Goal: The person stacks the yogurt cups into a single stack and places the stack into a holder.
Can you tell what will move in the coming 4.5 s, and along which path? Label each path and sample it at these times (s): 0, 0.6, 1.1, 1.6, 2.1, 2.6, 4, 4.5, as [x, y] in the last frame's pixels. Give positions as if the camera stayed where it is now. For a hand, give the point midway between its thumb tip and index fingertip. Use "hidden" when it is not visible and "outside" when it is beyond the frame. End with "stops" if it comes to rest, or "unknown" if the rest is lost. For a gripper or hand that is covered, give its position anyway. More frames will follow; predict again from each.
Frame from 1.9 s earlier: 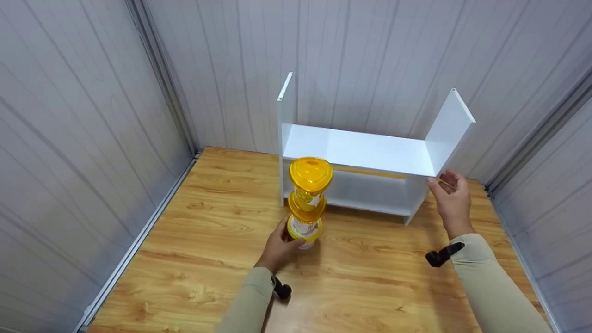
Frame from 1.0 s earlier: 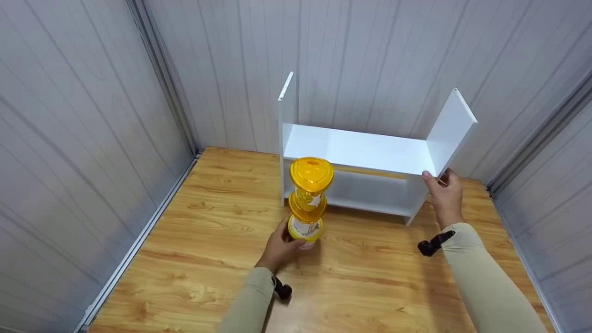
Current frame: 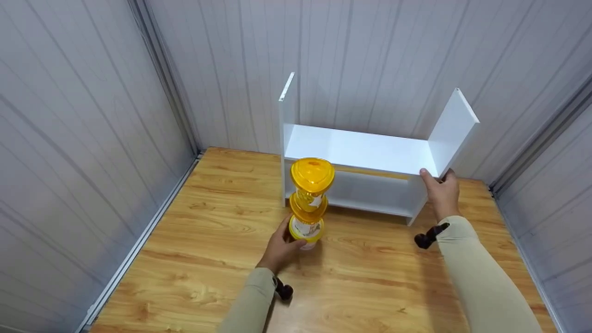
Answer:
stack of three yellow-lidded yogurt cups: [309, 203] [309, 203] [309, 203] [309, 203] [313, 203] [321, 200] [331, 188] [335, 184]
left hand: [297, 224] [296, 223] [298, 223] [302, 225] [307, 225] [314, 221] [324, 212] [325, 207]

